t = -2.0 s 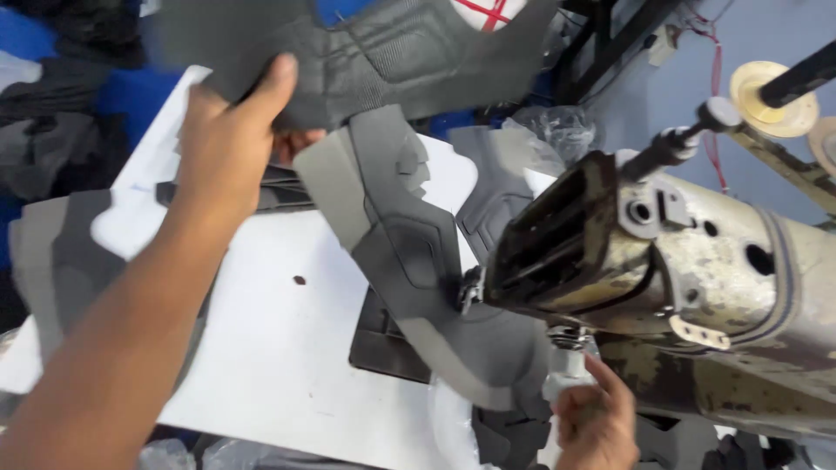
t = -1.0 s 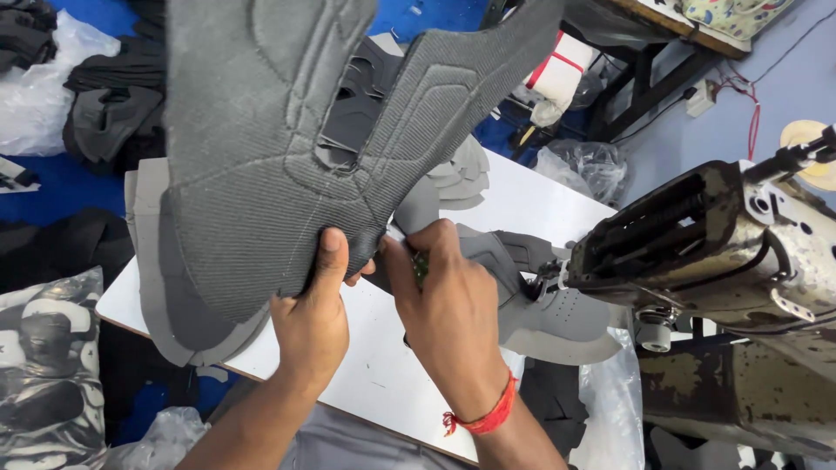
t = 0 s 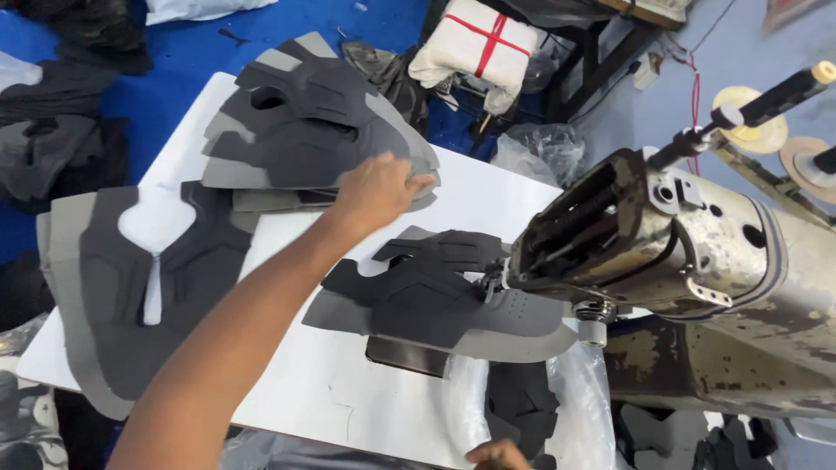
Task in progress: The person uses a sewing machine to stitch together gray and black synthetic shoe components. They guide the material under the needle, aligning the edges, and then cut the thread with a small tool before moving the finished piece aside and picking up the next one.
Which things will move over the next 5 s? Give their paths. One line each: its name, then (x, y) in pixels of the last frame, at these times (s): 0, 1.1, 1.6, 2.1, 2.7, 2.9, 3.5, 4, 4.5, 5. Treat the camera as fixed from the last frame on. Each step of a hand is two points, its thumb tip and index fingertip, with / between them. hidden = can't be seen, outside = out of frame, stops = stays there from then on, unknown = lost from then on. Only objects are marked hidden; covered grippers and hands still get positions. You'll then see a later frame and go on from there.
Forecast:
gray and black shoe upper: (438, 300) (438, 262) (442, 252) (455, 256) (435, 266) stops
green-handled thread snips: hidden (530, 349) (552, 365) (501, 326) hidden hidden hidden hidden hidden hidden
left hand: (427, 182)/(397, 179) (441, 251)/(446, 222) (453, 233)/(452, 206) (464, 246)/(440, 247) (486, 326)/(468, 318) (459, 367)/(445, 364) (419, 422)/(405, 421) stops
right hand: (485, 453)/(485, 450) (495, 323)/(512, 299) (524, 334)/(543, 328) (536, 279)/(513, 278) (518, 318)/(507, 306) (530, 327)/(521, 314) (533, 322)/(525, 306) (528, 305)/(517, 289) (545, 310)/(532, 296) (544, 306)/(531, 291)

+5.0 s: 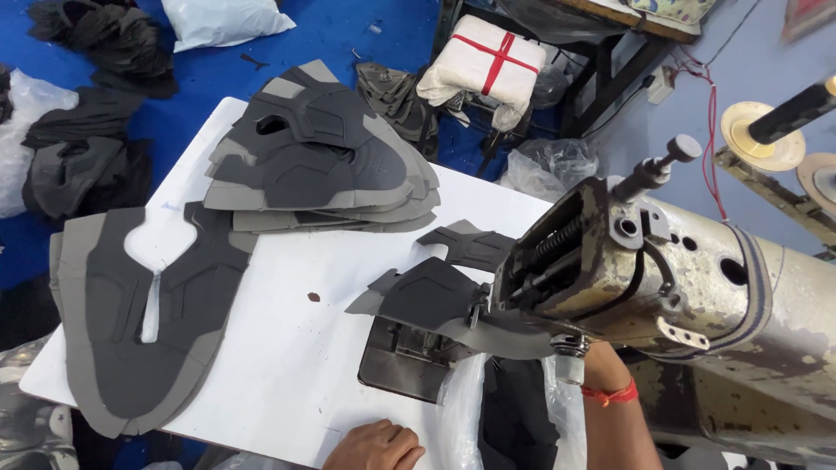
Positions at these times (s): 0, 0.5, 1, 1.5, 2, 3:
gray and black shoe upper: (439, 294) (439, 294) (439, 294) (439, 280) (444, 290) (422, 270)
left hand: (418, 452)/(405, 450) (420, 454)/(406, 454) (421, 456)/(406, 454) (422, 454)/(409, 452) (427, 417)/(420, 417) (446, 310)/(445, 309)
right hand: (553, 330)/(539, 315) (532, 336)/(527, 322) (532, 334)/(526, 314) (512, 314)/(505, 299) (535, 339)/(531, 345) (618, 329)/(609, 322)

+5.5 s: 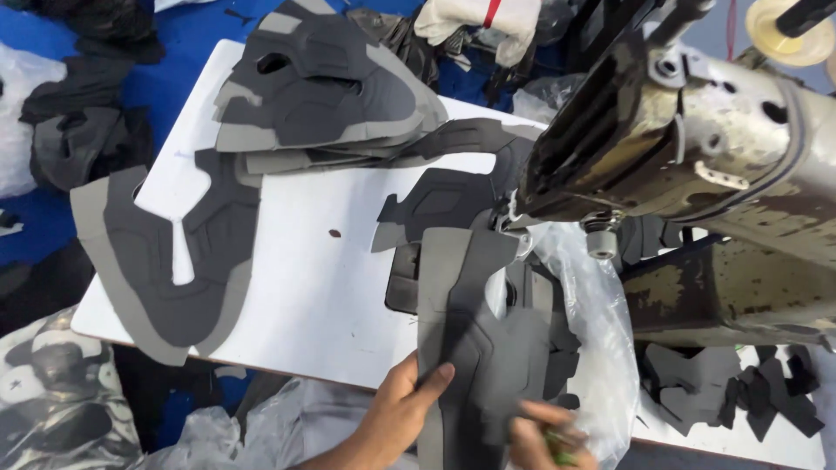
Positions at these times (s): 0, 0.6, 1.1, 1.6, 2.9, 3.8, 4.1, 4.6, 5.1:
gray and black shoe upper: (477, 339) (476, 344) (477, 342) (471, 354) (470, 363) (467, 356) (467, 346) (490, 368) (502, 357)
green-handled thread snips: hidden (497, 427) (498, 421) (513, 412) (573, 427) (516, 397) (510, 402) (544, 465) (547, 444)
left hand: (450, 367)/(457, 353) (450, 386)/(455, 358) (451, 389)/(452, 356) (439, 384)/(443, 360) (445, 387)/(444, 381) (449, 389)/(448, 374) (453, 398)/(450, 373) (472, 430)/(473, 394) (485, 337)/(463, 346)

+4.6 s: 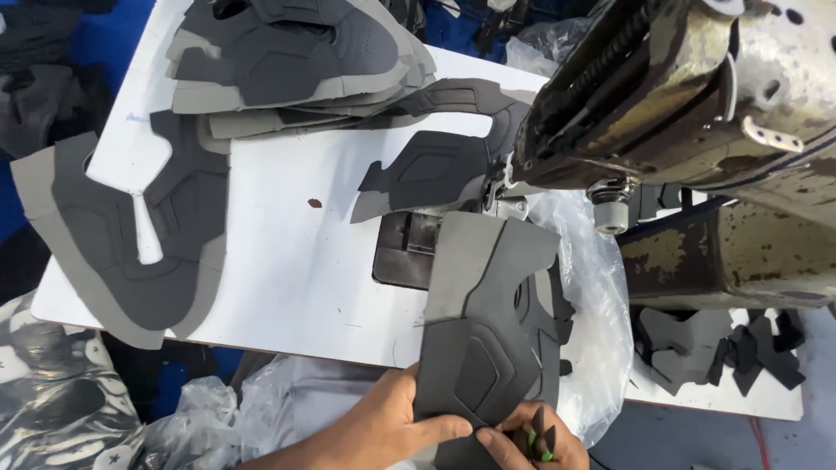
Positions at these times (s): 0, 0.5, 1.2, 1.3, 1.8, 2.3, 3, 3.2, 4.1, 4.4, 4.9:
gray and black shoe upper: (483, 352) (493, 342) (488, 317) (485, 310) (487, 268) (492, 246) (495, 226) (495, 222) (450, 219) (452, 210) (446, 207)
green-handled thread snips: (539, 441) (542, 419) (528, 407) (528, 401) (538, 346) (552, 302) (563, 247) (562, 240) (526, 225) (540, 226) (537, 219)
left hand: (465, 424)/(465, 381) (477, 325)/(453, 333) (468, 291)/(437, 307) (468, 281)/(449, 297) (475, 228)/(439, 242) (481, 206)/(458, 190) (466, 222)/(453, 199) (470, 206)/(456, 180) (465, 214)/(460, 170) (458, 215)/(450, 174) (460, 191)/(466, 153)
right hand: (488, 431)/(506, 429) (495, 414)/(524, 383) (484, 395)/(535, 343) (482, 388)/(536, 335) (490, 342)/(543, 276) (503, 302)/(548, 244) (513, 258)/(524, 268) (515, 248)/(526, 260) (478, 222)/(503, 195) (498, 221)/(511, 196) (499, 206)/(504, 206)

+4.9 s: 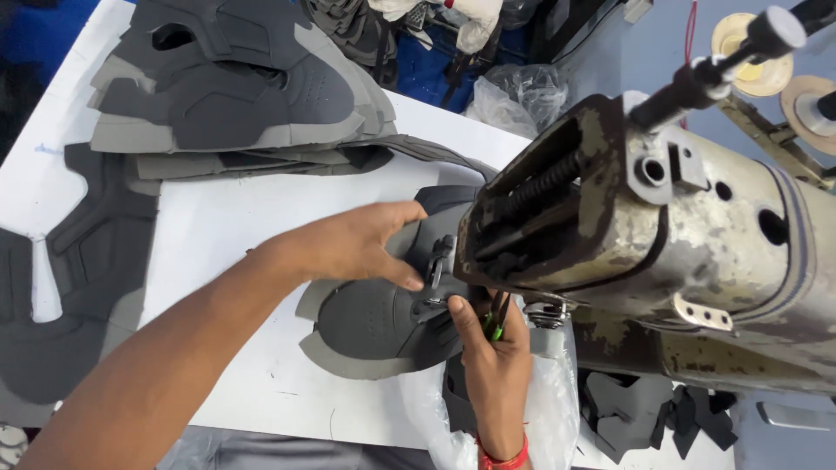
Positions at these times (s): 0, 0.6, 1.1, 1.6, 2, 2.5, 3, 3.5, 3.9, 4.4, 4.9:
gray and black shoe upper: (425, 150) (425, 150) (425, 150) (425, 150) (425, 150) (425, 150) (425, 150) (425, 150) (430, 71) (168, 333) (184, 363)
gray and black shoe upper: (405, 300) (429, 308) (448, 313) (421, 271) (406, 283) (399, 282) (403, 285) (421, 301) (419, 322) (423, 429) (423, 429)
green-handled thread snips: (496, 320) (485, 386) (475, 421) (537, 372) hidden hidden hidden hidden hidden (449, 433) (318, 411)
left hand: (419, 292)/(431, 245) (433, 276)/(436, 229) (432, 251)/(428, 220) (415, 294)/(413, 261) (417, 304)/(410, 271) (414, 294)/(415, 265) (417, 296)/(414, 266) (394, 270)/(392, 265) (358, 130)/(347, 71) (145, 333)/(151, 238) (195, 425)/(172, 338)
right hand: (459, 303)/(465, 299) (470, 360)/(464, 381) (448, 365)/(475, 361) (507, 332)/(518, 325) (489, 328)/(505, 339) (496, 320)/(507, 314) (498, 309)/(506, 308) (502, 309)/(508, 306) (511, 319)/(513, 313) (424, 442)/(460, 399) (265, 390)/(330, 365)

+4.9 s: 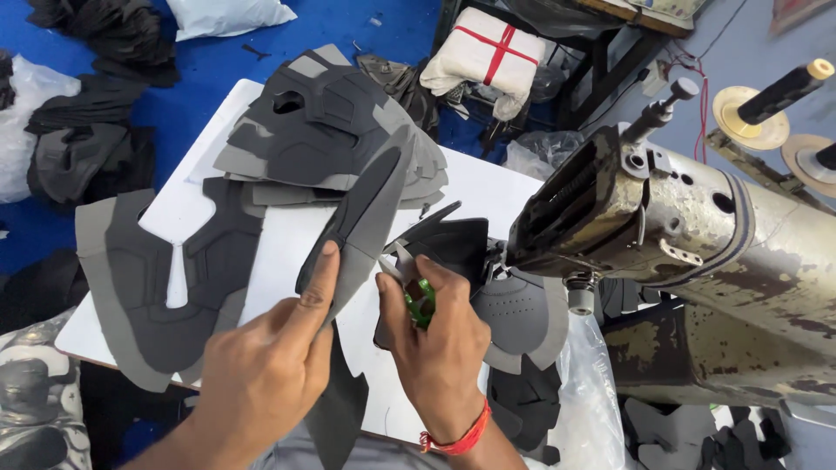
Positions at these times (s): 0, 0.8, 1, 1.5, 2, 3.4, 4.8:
gray and black shoe upper: (350, 242) (300, 252) (311, 253) (351, 35) (329, 124) stops
gray and black shoe upper: (496, 287) (496, 287) (496, 287) (496, 287) (472, 248) (443, 221) (452, 244)
gray and black shoe upper: (176, 313) (176, 313) (176, 313) (176, 313) (176, 313) (176, 313) (129, 291)
green-handled thread snips: (413, 294) (406, 334) (370, 259) (384, 415) (530, 385) (617, 322) hidden
left hand: (321, 320)/(329, 243) (272, 295)/(262, 239) (273, 316)/(270, 245) (286, 88)/(303, 41) (412, 265)/(420, 312) (448, 252)/(449, 277) (148, 275)/(140, 267)
right hand: (380, 281)/(423, 262) (377, 333)/(410, 306) (344, 259)/(370, 251) (371, 417)/(379, 409) (520, 360)/(540, 329) (599, 308)/(598, 297) unknown

